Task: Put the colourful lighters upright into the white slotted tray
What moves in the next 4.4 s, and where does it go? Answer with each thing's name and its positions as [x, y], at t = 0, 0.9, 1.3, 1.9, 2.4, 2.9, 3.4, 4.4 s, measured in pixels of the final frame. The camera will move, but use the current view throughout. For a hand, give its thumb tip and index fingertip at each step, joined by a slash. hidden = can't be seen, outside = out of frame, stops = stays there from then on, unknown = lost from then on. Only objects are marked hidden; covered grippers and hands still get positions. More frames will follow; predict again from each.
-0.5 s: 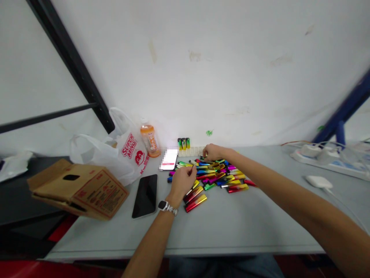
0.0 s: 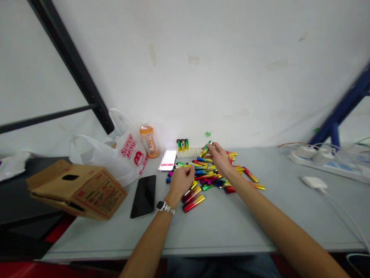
green and gold lighter: [205, 151] [197, 160] [193, 166] [191, 169] [192, 169] [192, 166] [186, 146] [185, 146]
left hand: [194, 166]/[189, 179] [201, 160]/[200, 158] [199, 161]/[200, 169] [198, 163]/[195, 176] [198, 163]/[198, 174] [187, 163]/[198, 164] [174, 161]/[181, 162] [171, 159]/[183, 163]

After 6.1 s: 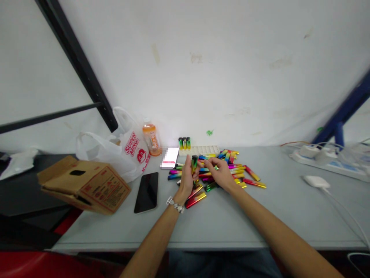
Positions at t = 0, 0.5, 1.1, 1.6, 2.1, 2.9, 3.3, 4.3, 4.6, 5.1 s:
green and gold lighter: [194, 163] [193, 164] [192, 165] [192, 165] [189, 169] [192, 144] stops
right hand: [205, 161]/[207, 169] [203, 164]/[205, 172] [202, 164]/[207, 173] [200, 165]/[199, 163] [190, 170]/[186, 167] [191, 140]/[195, 140] [194, 142]/[193, 142] [192, 141]/[191, 141] [202, 147]/[199, 146] [211, 158]/[210, 155]

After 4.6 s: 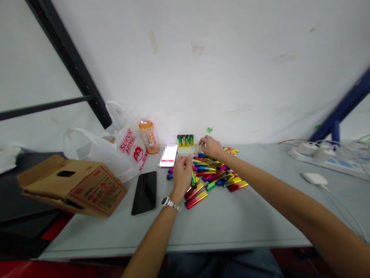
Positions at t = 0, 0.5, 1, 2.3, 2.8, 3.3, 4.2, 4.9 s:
green and gold lighter: hidden hidden [196, 153] [193, 166] [195, 167] [198, 167] [191, 142] [192, 141]
left hand: [190, 155]/[193, 167] [196, 157]/[197, 168] [199, 155]/[196, 152] [183, 152]/[197, 172] unknown
right hand: [203, 145]/[199, 144] [212, 156]/[210, 154] [201, 161]/[200, 158] [206, 162]/[207, 169] [205, 162]/[208, 170] [201, 168]/[200, 164] [192, 138]/[190, 138] [198, 148]/[197, 144]

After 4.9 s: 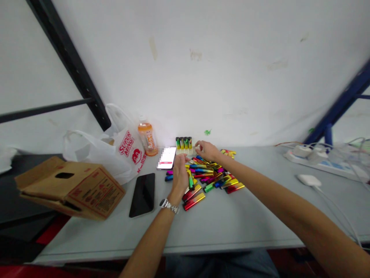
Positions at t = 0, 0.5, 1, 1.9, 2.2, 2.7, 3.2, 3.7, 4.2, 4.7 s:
blue and gold lighter: [200, 158] [201, 154] [216, 159] [219, 161] [219, 161] [219, 162] [212, 161] [200, 147] [194, 143] [195, 144]
left hand: [181, 156]/[188, 158] [183, 156]/[191, 162] [184, 156]/[193, 163] [190, 158]/[198, 168] [193, 158]/[198, 169] [193, 158]/[199, 168] [193, 158]/[199, 169] [194, 159]/[199, 171] stops
right hand: [197, 151]/[196, 146] [201, 157]/[204, 156] [217, 145]/[210, 150] [219, 151]/[219, 169] [220, 150]/[219, 169] [219, 151]/[219, 168] [213, 153]/[205, 162] [199, 144]/[199, 142] [195, 141]/[193, 140] [196, 141]/[194, 138]

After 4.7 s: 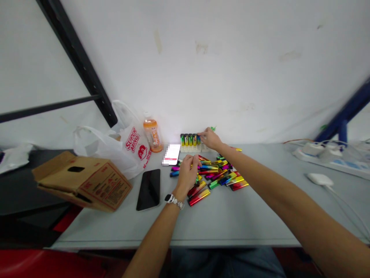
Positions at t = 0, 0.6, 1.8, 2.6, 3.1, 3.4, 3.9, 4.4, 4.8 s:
red and gold lighter: hidden [203, 157] [223, 156] [224, 156] [222, 155] [217, 156] [204, 141] [199, 141] [199, 140]
right hand: [201, 137]/[198, 134] [203, 158]/[206, 158] [211, 151]/[217, 164] [211, 152]/[215, 162] [211, 152]/[213, 162] [209, 152]/[206, 152] [203, 139]/[203, 137] [199, 139]/[199, 138] [200, 137]/[199, 137]

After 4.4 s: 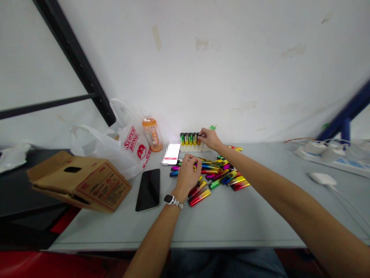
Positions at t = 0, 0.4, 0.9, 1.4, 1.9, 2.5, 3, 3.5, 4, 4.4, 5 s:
blue and gold lighter: hidden hidden hidden [202, 159] [197, 154] [194, 160] [193, 161] [194, 161] [203, 164] [206, 158] [204, 138]
left hand: [200, 160]/[201, 167] [201, 160]/[201, 165] [194, 158]/[199, 163] [188, 154]/[194, 160] [202, 154]/[202, 153] [201, 154]/[199, 167] [200, 156]/[197, 169] [200, 157]/[198, 168] [200, 157]/[202, 171] [199, 156]/[204, 156] [199, 158]/[201, 160]
right hand: [200, 138]/[199, 137] [200, 136]/[199, 136] [203, 143]/[199, 136] [207, 164]/[206, 162] [201, 162]/[203, 164] [214, 158]/[213, 163] [212, 160]/[210, 165] [212, 160]/[211, 165] [204, 165]/[202, 165] [207, 157]/[209, 157] [206, 135]/[203, 135]

